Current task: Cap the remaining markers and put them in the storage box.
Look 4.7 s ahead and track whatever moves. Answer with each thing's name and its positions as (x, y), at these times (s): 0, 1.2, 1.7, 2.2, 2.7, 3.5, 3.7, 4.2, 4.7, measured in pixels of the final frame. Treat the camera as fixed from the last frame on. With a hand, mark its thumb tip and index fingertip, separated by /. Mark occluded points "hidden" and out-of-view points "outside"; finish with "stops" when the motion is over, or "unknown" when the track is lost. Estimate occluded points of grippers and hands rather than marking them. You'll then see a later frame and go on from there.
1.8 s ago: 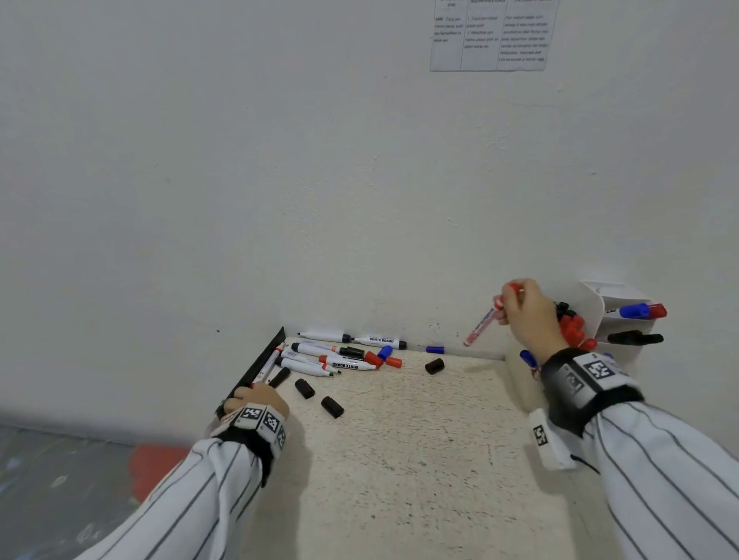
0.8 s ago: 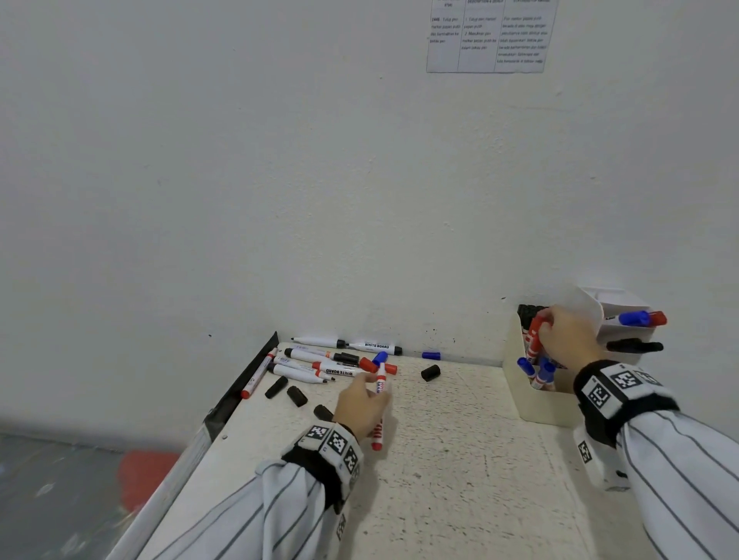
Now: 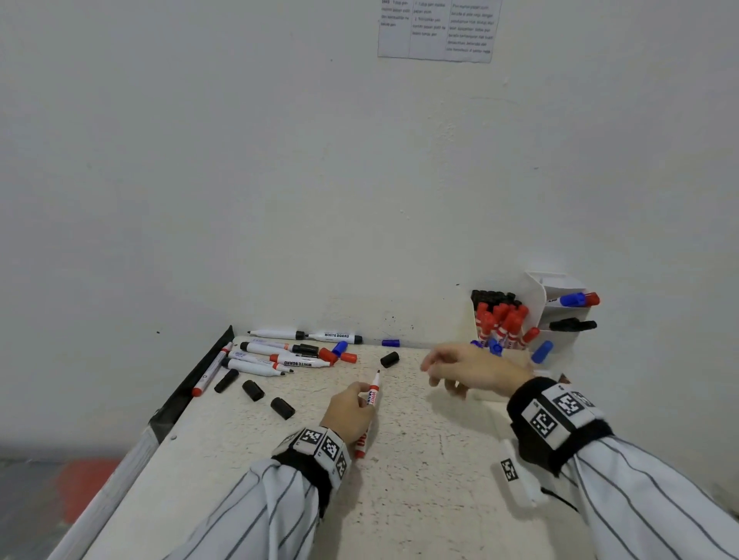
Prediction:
red marker: (369, 413) (370, 415) (371, 407) (382, 396) (391, 396) (405, 394) (408, 388) (412, 389) (418, 356)
red marker cap: hidden hidden hidden (467, 396) (425, 383) (427, 380) (423, 374) (428, 372) (427, 325)
left hand: (372, 400)/(371, 382) (375, 402)/(375, 388) (375, 392)/(379, 383) (385, 401)/(388, 385) (388, 398)/(394, 391) (400, 394)/(401, 410) (399, 389)/(407, 410) (410, 391)/(422, 400) (426, 349)/(423, 336)
right hand: (429, 369)/(422, 370) (527, 381)/(540, 381) (534, 403)/(528, 403) (461, 382)/(456, 382) (422, 385)/(416, 374) (425, 355)/(432, 384) (419, 351)/(428, 376) (425, 365)/(424, 383) (589, 469)/(601, 453)

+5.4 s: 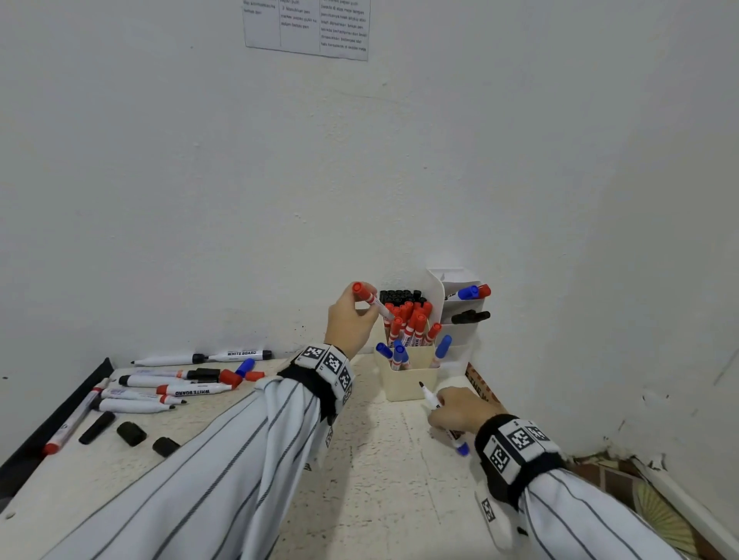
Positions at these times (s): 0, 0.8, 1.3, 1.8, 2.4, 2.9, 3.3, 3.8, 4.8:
red marker: (380, 307) (393, 324) hidden hidden hidden hidden hidden hidden hidden
red marker cap: (361, 292) (392, 308) hidden hidden hidden hidden hidden hidden hidden
thick blue whiteboard marker: (443, 418) (417, 416) (402, 410) (357, 396) (336, 384) (296, 368) (264, 395) (243, 432) (258, 441)
wide blue marker cap: (245, 367) (245, 367) (245, 367) (248, 353) (252, 337) (280, 358) (247, 390) (223, 436) hidden
left hand: (374, 303)/(375, 294) (381, 307)/(395, 288) (359, 349)/(355, 356) (252, 366)/(251, 373) (248, 345)/(252, 325) (274, 345)/(280, 351) (240, 370)/(252, 386) (225, 409)/(212, 447) (231, 405)/(228, 452)
right hand: (432, 419)/(435, 414) (411, 422)/(404, 417) (400, 410)/(391, 410) (357, 398)/(349, 401) (328, 385)/(323, 377) (292, 366)/(288, 363) (255, 397)/(261, 391) (225, 439)/(239, 436) (235, 453)/(250, 448)

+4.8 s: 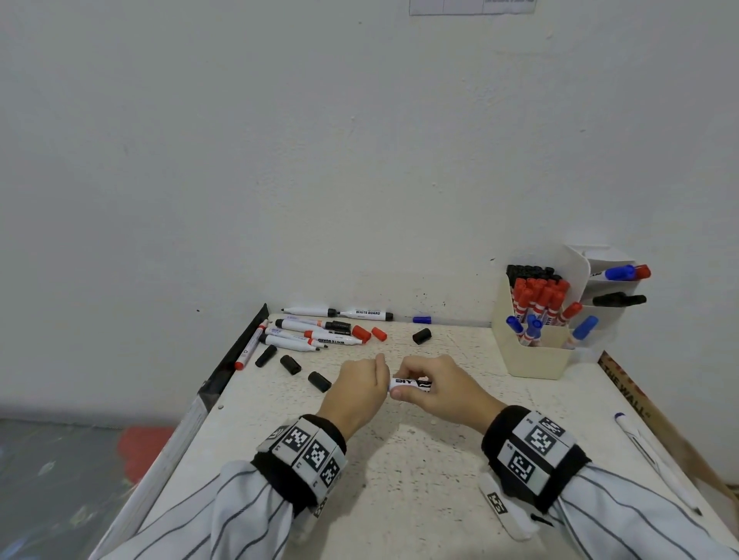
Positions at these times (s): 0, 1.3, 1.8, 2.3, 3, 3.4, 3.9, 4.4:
thick blue whiteboard marker: (409, 384) (557, 276) (608, 263) (618, 264) (599, 274) stops
wide blue marker cap: hidden (587, 243) (644, 258) (640, 254) (608, 274) stops
slim blue marker: (656, 462) (656, 462) (656, 462) (656, 462) (656, 462) (656, 462) (645, 446) (503, 380)
black marker cap: hidden hidden hidden (386, 357) (378, 366) (386, 371) (387, 375) (376, 374)
left hand: (381, 352)/(382, 389) (334, 371)/(323, 366) (363, 362)/(350, 357) (379, 338)/(385, 351) (373, 350)/(373, 361) (382, 355)/(381, 362) (386, 373)/(386, 366) (373, 369)/(367, 367)
right hand: (388, 391)/(398, 390) (567, 257)/(594, 227) (645, 267)/(646, 244) (639, 260)/(645, 238) (624, 285)/(614, 271) (648, 326)/(643, 333) (628, 433)/(642, 430) (493, 373)/(491, 386)

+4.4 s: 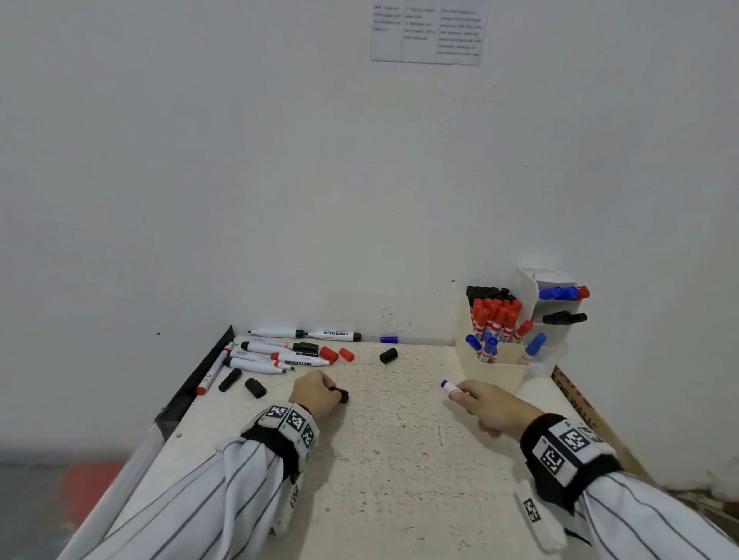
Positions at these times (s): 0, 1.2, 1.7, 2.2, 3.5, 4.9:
slim blue marker: (460, 396) (405, 375) (422, 359) (423, 359) (418, 374) (459, 369)
black marker cap: (342, 395) (334, 388) hidden hidden (326, 371) (326, 371)
left hand: (339, 390)/(333, 387) (323, 385)/(326, 379) (344, 357)/(336, 345) (392, 344)/(397, 339) (389, 390)/(405, 369) (434, 380)/(441, 370)
right hand: (453, 390)/(452, 402) (410, 366)/(407, 373) (421, 360)/(423, 364) (429, 364)/(429, 363) (426, 384)/(425, 383) (460, 372)/(465, 374)

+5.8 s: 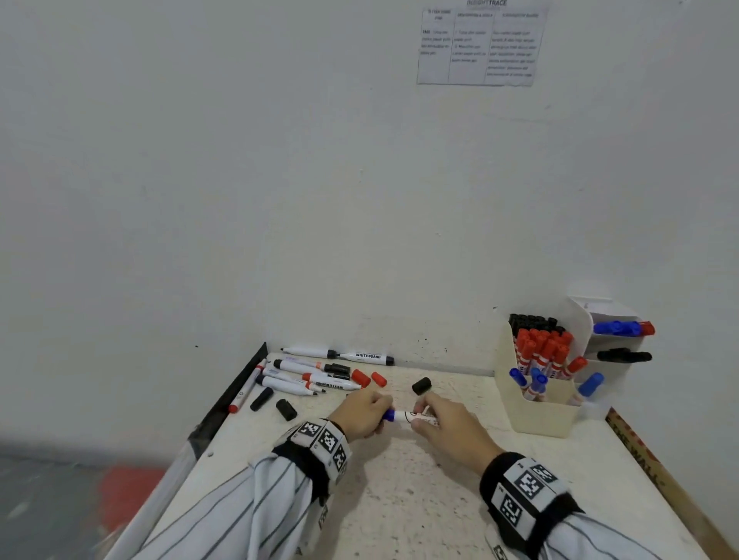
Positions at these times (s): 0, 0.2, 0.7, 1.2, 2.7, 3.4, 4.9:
slim blue marker: (416, 418) (400, 420) (400, 421) (429, 386) hidden (548, 383) (548, 383)
slim blue marker cap: (389, 415) (381, 419) (394, 398) (408, 376) hidden (547, 373) (547, 373)
black whiteboard marker: (366, 358) (366, 358) (366, 358) (366, 358) (366, 358) (366, 358) (390, 380)
left hand: (389, 392)/(395, 415) (373, 401)/(374, 406) (375, 433)/(375, 395) (377, 374)/(380, 393) (357, 404)/(357, 396) (344, 410)/(350, 399) (360, 402)/(357, 391)
right hand: (409, 417)/(415, 416) (399, 417)/(398, 427) (398, 419)/(400, 426) (425, 384)/(426, 391) (513, 368)/(510, 346) (399, 360)/(391, 346) (398, 373)/(399, 373)

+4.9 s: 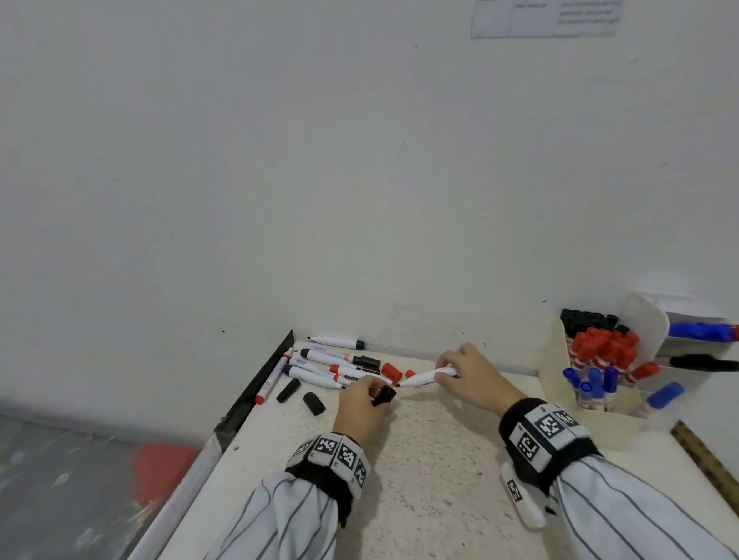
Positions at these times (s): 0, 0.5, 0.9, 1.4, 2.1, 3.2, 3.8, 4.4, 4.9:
black marker cap: (383, 395) (403, 398) (428, 376) (445, 381) (462, 392) (477, 395) (473, 397) (599, 316) outside
black whiteboard marker: (426, 378) (430, 406) (428, 414) (422, 396) (434, 402) (460, 399) (455, 404) (559, 327) outside
left hand: (393, 400)/(390, 388) (404, 409)/(404, 382) (418, 389)/(414, 372) (418, 402)/(430, 390) (447, 409)/(444, 396) (467, 398)/(458, 398) (472, 398)/(462, 417) (373, 375)/(362, 366) (347, 388)/(338, 384)
right hand: (436, 371)/(436, 371) (436, 409)/(422, 382) (417, 412)/(417, 362) (444, 372)/(448, 368) (462, 368)/(461, 384) (483, 375)/(485, 387) (482, 374)/(484, 389) (600, 311)/(603, 293) outside

